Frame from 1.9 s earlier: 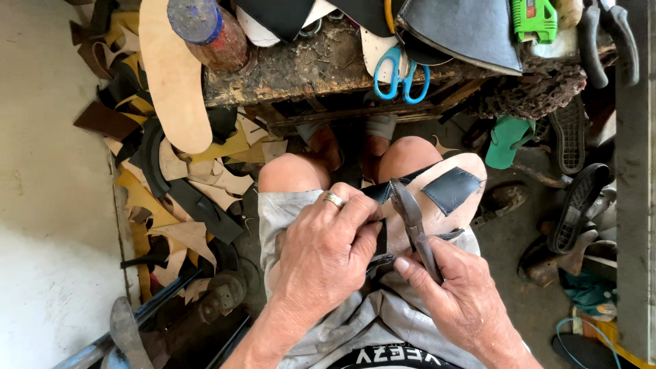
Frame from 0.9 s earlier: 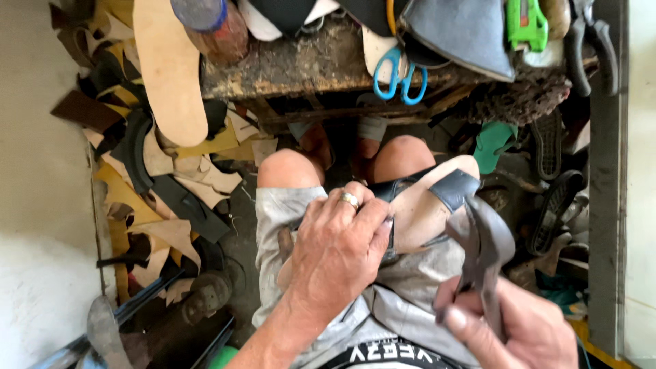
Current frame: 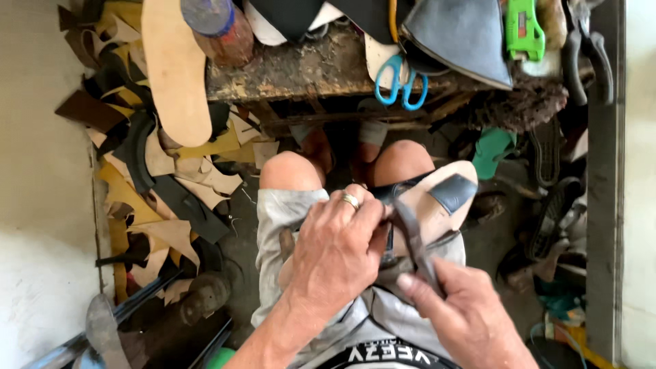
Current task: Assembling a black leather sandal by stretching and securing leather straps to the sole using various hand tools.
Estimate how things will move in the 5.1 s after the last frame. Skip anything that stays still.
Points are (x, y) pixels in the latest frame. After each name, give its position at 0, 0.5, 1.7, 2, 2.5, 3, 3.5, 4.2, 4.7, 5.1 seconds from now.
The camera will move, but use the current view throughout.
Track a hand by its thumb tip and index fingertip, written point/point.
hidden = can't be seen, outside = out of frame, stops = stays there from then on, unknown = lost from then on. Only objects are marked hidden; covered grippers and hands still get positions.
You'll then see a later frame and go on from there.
black leather sandal with tan sole on a shoe last: (395, 223) (392, 228) (384, 227) (387, 230) (386, 228) (370, 233) (369, 233) (368, 233) (368, 227) (362, 204)
metal lasting pliers with hammer head: (415, 244) (568, 364) (566, 327) (422, 257) (444, 248) (413, 299) (387, 301) (387, 291) (382, 281) (381, 269)
left hand: (386, 226)/(377, 225) (377, 244)/(381, 187) (370, 239)/(368, 165) (376, 246)/(373, 168) (374, 246)/(376, 169) (336, 260)/(332, 222) (337, 247)/(334, 227) (335, 249)/(334, 230) (336, 241)/(326, 220) (333, 223)/(326, 203)
right hand: (411, 289)/(426, 307) (466, 351)/(458, 355) (477, 323)/(454, 323) (412, 281)/(426, 295) (418, 284)/(424, 295) (409, 338)/(396, 340) (390, 342)/(374, 351) (380, 326)/(370, 340) (366, 305)/(371, 327) (368, 286)/(391, 303)

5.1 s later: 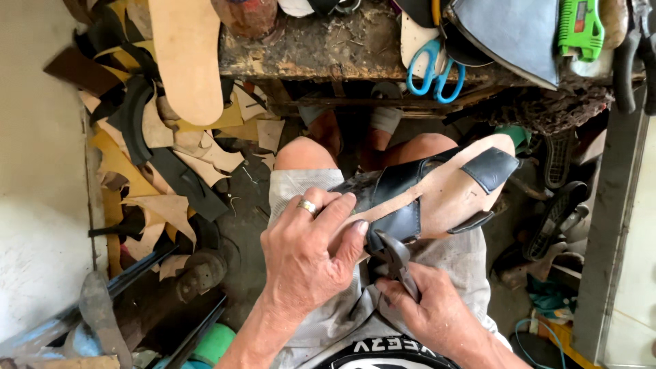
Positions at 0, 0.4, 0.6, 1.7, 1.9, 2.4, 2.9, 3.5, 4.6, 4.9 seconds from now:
black leather sandal with tan sole on a shoe last: (395, 203) (403, 209) (409, 218) (406, 224) (414, 217) (392, 221) (396, 218) (397, 214) (401, 225) (399, 224)
metal lasting pliers with hammer head: (398, 265) (402, 282) (402, 292) (458, 276) (404, 229) (406, 197) (410, 197) (410, 194) (401, 195) (399, 192)
left hand: (362, 222)/(353, 198) (368, 236)/(360, 212) (369, 254)/(356, 219) (385, 263)/(364, 209) (376, 270)/(369, 215) (334, 139)/(345, 135) (339, 28)/(345, 13) (332, 27)/(344, 17) (372, 249)/(374, 246) (368, 245)/(370, 244)
right hand: (383, 283)/(405, 301) (389, 302)/(409, 317) (387, 310)/(413, 326) (430, 287)/(487, 308) (391, 249)/(438, 264) (386, 235)/(440, 242) (392, 233)/(438, 233) (392, 230)/(436, 230) (385, 242)/(434, 239) (386, 242)/(431, 236)

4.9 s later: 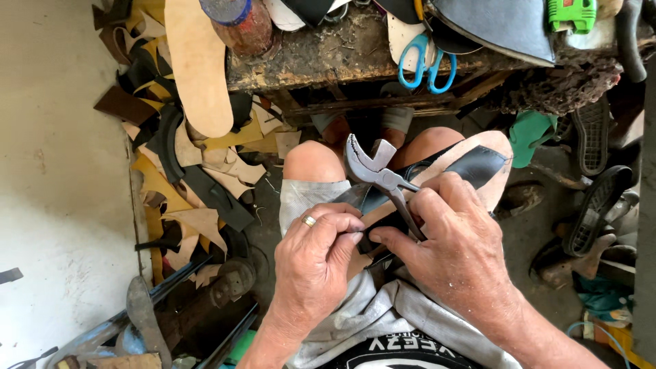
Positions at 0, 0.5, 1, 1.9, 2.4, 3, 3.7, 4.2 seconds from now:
black leather sandal with tan sole on a shoe last: (385, 209) (385, 209) (392, 206) (394, 200) (395, 204) (385, 204) (390, 205) (400, 208)
metal lasting pliers with hammer head: (385, 180) (389, 180) (497, 277) (402, 249) (399, 251) (557, 241) (409, 266) (390, 267)
left hand: (354, 229)/(356, 228) (360, 228)/(364, 226) (363, 220)/(367, 222) (355, 225)/(362, 213) (360, 237)/(357, 180) (358, 240)/(343, 168) (361, 243)/(344, 173) (363, 252)/(347, 183)
right hand: (378, 229)/(419, 219) (379, 228)/(423, 220) (442, 309)/(446, 294) (396, 284)/(424, 292) (398, 290)/(410, 285) (459, 289)/(460, 277) (405, 292)/(424, 291) (387, 298)/(431, 304)

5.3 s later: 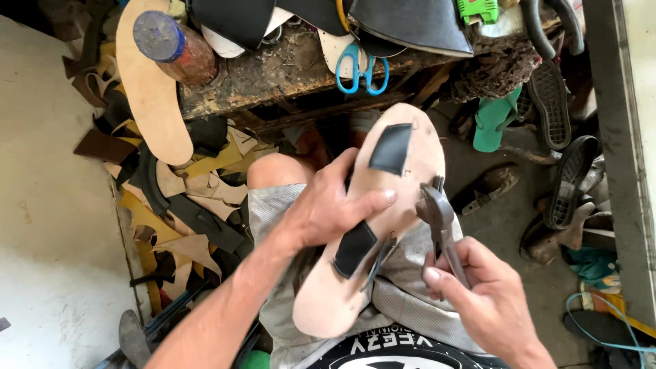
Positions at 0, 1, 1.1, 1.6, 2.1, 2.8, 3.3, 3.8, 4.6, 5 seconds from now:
black leather sandal with tan sole on a shoe last: (371, 217) (292, 220) (297, 231) (317, 268) (321, 269) (323, 249) (322, 257) (317, 258) (312, 246) (309, 229)
metal lasting pliers with hammer head: (442, 228) (435, 202) (434, 204) (419, 231) (417, 229) (379, 293) (379, 297) (375, 293) (360, 284) (357, 271)
left hand: (390, 197)/(375, 172) (278, 269)/(246, 212) (276, 291)/(246, 231) (219, 294)/(229, 254) (315, 309)/(282, 275) (293, 255)/(293, 239) (306, 273)/(299, 252) (305, 276)/(297, 255) (299, 266)/(290, 250) (291, 249)/(285, 234)
right hand: (427, 275)/(440, 280) (400, 245)/(435, 257) (400, 249)/(437, 261) (391, 274)/(423, 280) (392, 279)/(416, 279) (382, 331)/(371, 317) (379, 336)/(407, 348) (371, 324)/(401, 335) (351, 307)/(384, 310) (345, 291)/(360, 292)

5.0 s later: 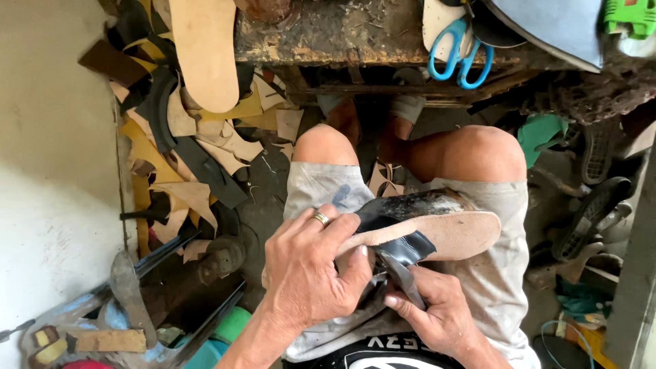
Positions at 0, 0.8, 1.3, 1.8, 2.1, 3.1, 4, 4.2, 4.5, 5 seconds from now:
black leather sandal with tan sole on a shoe last: (384, 234) (394, 260) (399, 275) (399, 279) (398, 276) (378, 259) (375, 261) (380, 263) (381, 262) (392, 268)
metal lasting pliers with hammer head: (403, 279) (413, 301) (441, 331) (440, 332) (435, 326) (413, 310) (409, 311) (417, 311) stops
left hand: (360, 252)/(353, 231) (375, 284)/(364, 250) (390, 316)/(374, 299) (387, 318)/(379, 298) (386, 309)/(387, 284) (356, 52)/(357, 54) (381, 2)/(385, 8) (362, 55)/(365, 59) (334, 259)/(343, 249) (364, 327)/(369, 310)
right hand: (388, 299)/(400, 301) (406, 334)/(436, 343) (437, 357)/(470, 368) (434, 352)/(466, 365) (428, 346)/(459, 361) (409, 332)/(439, 340) (416, 326)/(439, 334) (410, 333)/(442, 342) (409, 335)/(443, 348) (410, 335)/(442, 351)

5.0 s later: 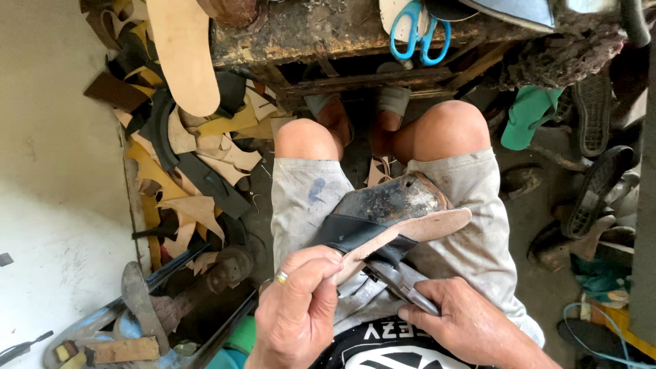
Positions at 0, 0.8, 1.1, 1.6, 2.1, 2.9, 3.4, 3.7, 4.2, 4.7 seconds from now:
black leather sandal with tan sole on a shoe last: (369, 238) (375, 227) (374, 227) (374, 225) (368, 228) (361, 235) (364, 231) (363, 232) (360, 226) (363, 232)
metal lasting pliers with hammer head: (404, 284) (402, 279) (401, 279) (400, 278) (405, 287) (500, 348) (401, 271) (524, 334) (389, 264) (417, 274)
left hand: (330, 281)/(336, 267) (353, 253)/(356, 250) (357, 254)/(358, 247) (351, 247)/(360, 248) (356, 248)/(359, 243) (350, 249)/(354, 246) (352, 245)/(354, 245) (347, 253)/(354, 248) (352, 256)/(353, 240) (352, 249)/(354, 244)
right hand: (401, 309)/(432, 320) (397, 307)/(430, 317) (396, 306)/(430, 317) (396, 306)/(427, 317) (404, 322)/(431, 332) (487, 338)/(430, 345) (402, 301)/(414, 293) (478, 314)/(453, 329) (387, 304)/(404, 310) (416, 296)/(450, 329)

